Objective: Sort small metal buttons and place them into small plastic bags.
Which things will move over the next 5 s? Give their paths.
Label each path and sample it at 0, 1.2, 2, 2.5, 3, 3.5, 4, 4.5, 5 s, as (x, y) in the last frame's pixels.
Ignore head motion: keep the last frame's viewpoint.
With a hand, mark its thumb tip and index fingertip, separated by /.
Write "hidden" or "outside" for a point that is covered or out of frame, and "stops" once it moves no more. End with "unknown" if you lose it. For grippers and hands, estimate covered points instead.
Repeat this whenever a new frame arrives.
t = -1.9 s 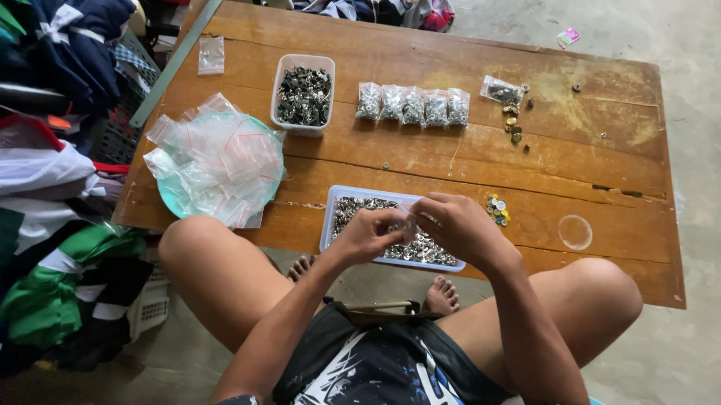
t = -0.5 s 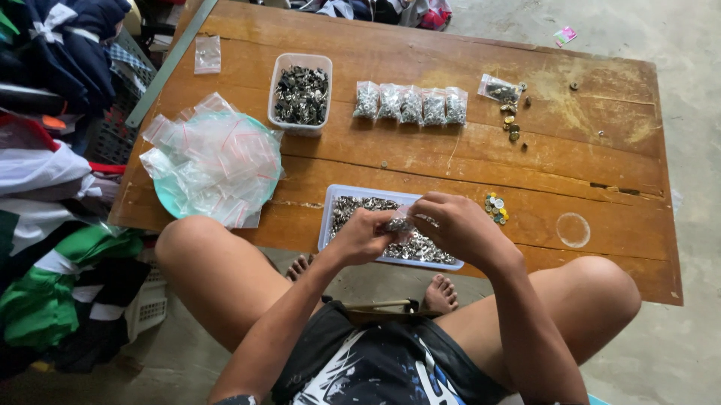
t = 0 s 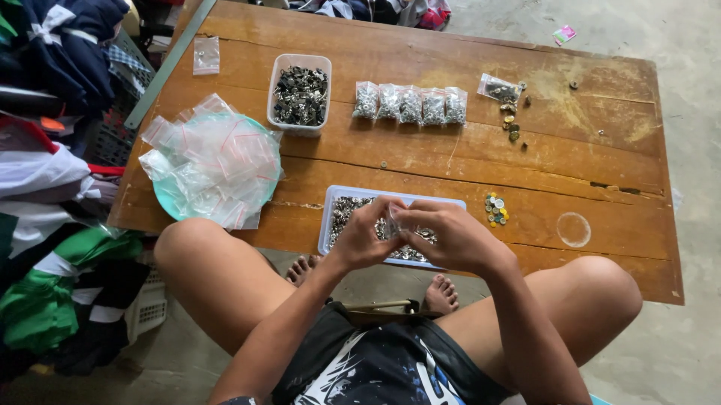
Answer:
small clear zip bag with metal buttons: (391, 222) (381, 211) (382, 211) (385, 213) (385, 211) (391, 217) (394, 219) (375, 199) (384, 196)
left hand: (415, 239)/(409, 210) (401, 216)/(404, 196) (402, 218)/(404, 199) (404, 219)/(403, 200) (404, 219)/(404, 201) (410, 227)/(403, 209) (414, 227)/(406, 213) (392, 197)/(390, 192) (405, 197)/(394, 187)
right hand: (400, 235)/(391, 227) (393, 244)/(393, 226) (410, 229)/(407, 224) (412, 230)/(405, 232) (416, 220)/(412, 225) (412, 213)/(406, 206) (408, 211)/(402, 212) (405, 240)/(397, 211) (404, 221)/(398, 219)

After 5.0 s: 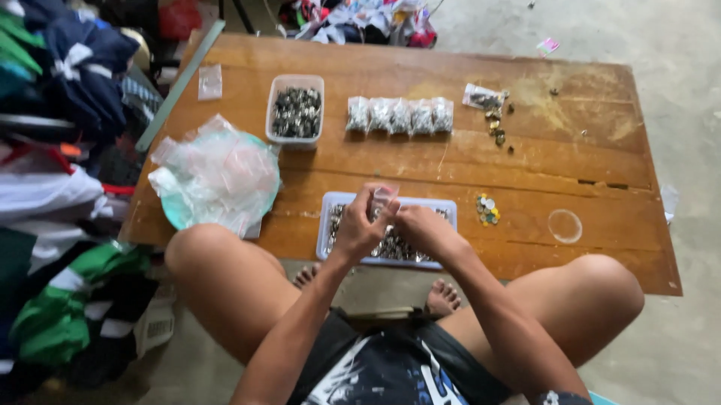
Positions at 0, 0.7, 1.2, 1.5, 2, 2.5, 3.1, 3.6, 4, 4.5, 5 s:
small clear zip bag with metal buttons: (381, 202) (382, 203) (381, 207) (379, 206) (381, 211) (381, 213) (367, 204) (367, 205) (362, 206) (369, 210) (369, 210)
left hand: (400, 202)/(390, 194) (404, 205)/(394, 199) (403, 210)/(394, 204) (400, 210)/(390, 204) (399, 213)/(395, 206) (397, 211)/(394, 209) (378, 198)/(379, 197) (379, 199)/(379, 198) (374, 200)/(376, 199) (386, 207)/(384, 207) (385, 204)/(384, 208)
right hand: (403, 228)/(398, 227) (409, 222)/(402, 223) (410, 230)/(410, 232) (417, 231)/(413, 237) (411, 216)/(411, 216) (400, 203)/(392, 196) (390, 239)/(386, 220) (394, 223)/(388, 221) (396, 221)/(398, 220) (407, 227)/(404, 227) (409, 227)/(406, 227)

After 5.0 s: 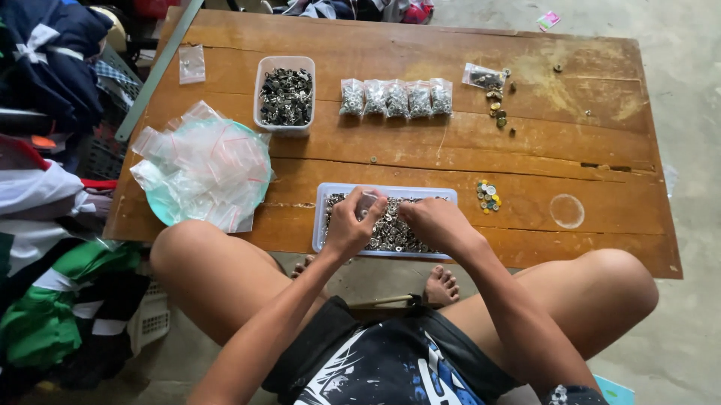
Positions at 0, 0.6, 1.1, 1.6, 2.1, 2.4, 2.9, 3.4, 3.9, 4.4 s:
small clear zip bag with metal buttons: (368, 204) (366, 204) (367, 206) (367, 208) (379, 223) (373, 218) (368, 213) stops
left hand: (386, 198)/(384, 201) (385, 196)/(380, 196) (386, 198)/(381, 198) (388, 201)/(381, 201) (401, 224)/(395, 218) (390, 219)/(387, 211) (376, 208)/(381, 207) (387, 216)/(381, 207) (393, 220)/(382, 207) (388, 213)/(380, 209)
right hand: (410, 219)/(407, 219) (413, 222)/(408, 222) (406, 224)/(401, 215) (414, 217)/(409, 202) (414, 220)/(410, 216) (411, 220)/(416, 217) (394, 240)/(389, 222) (390, 227)/(397, 224) (396, 226)/(395, 213) (405, 219)/(401, 209)

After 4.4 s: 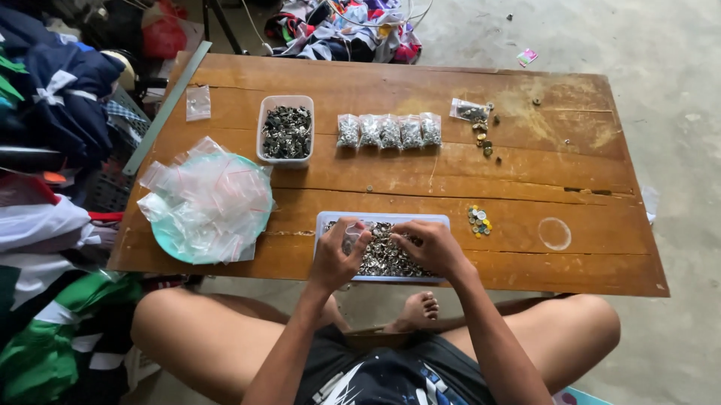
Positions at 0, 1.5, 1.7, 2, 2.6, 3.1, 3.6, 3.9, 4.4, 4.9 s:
small clear zip bag with metal buttons: (354, 237) (366, 234) (371, 238) (373, 237) (376, 244) (375, 243) (373, 246) (367, 237) (359, 239) (361, 235)
left hand: (374, 235)/(367, 231) (384, 236)/(375, 225) (385, 241)/(379, 231) (384, 243)/(378, 233) (383, 252)/(380, 236) (386, 248)/(382, 233) (390, 252)/(383, 238) (383, 241)/(375, 231) (377, 239)/(364, 231) (378, 235)/(365, 225)
right hand: (392, 240)/(387, 230) (386, 242)/(379, 238) (389, 237)/(382, 232) (391, 236)/(386, 227) (405, 237)/(388, 229) (406, 237)/(385, 227) (387, 238)/(371, 231) (398, 238)/(378, 232) (386, 252)/(379, 247) (384, 240)/(377, 237)

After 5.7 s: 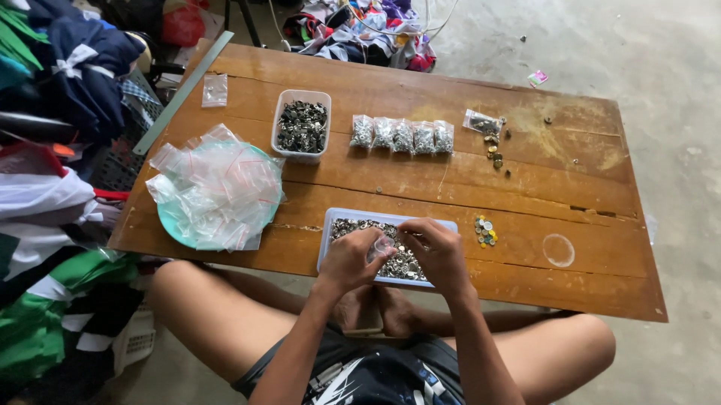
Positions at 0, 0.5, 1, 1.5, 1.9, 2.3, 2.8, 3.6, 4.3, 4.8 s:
right hand: (400, 234)/(396, 228) (381, 239)/(380, 235) (401, 234)/(396, 230) (395, 252)/(394, 238) (398, 246)/(394, 241) (400, 244)/(400, 238) (400, 245)/(394, 237) (403, 242)/(400, 237) (393, 242)/(387, 234) (397, 245)/(385, 237)

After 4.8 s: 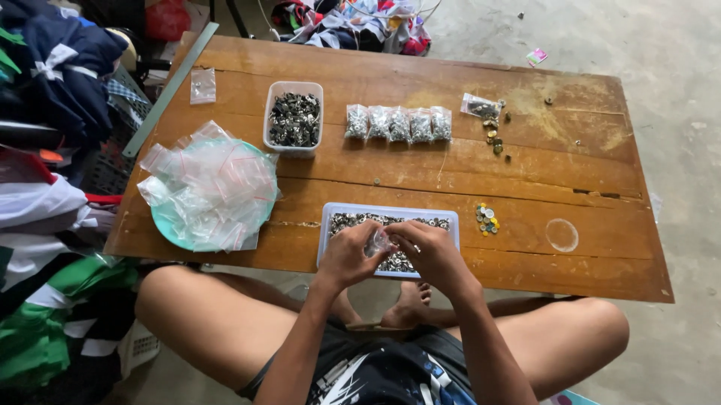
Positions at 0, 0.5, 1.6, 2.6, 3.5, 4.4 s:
small clear zip bag with metal buttons: (380, 242) (369, 231) stops
left hand: (392, 250)/(385, 240) (378, 242)/(376, 220) (385, 233)/(377, 223) (378, 226)/(375, 222) stops
right hand: (394, 238)/(381, 230) (392, 246)/(384, 235) (398, 236)/(391, 233) (396, 238)/(390, 235) (401, 230)/(399, 226) (407, 231)/(400, 226)

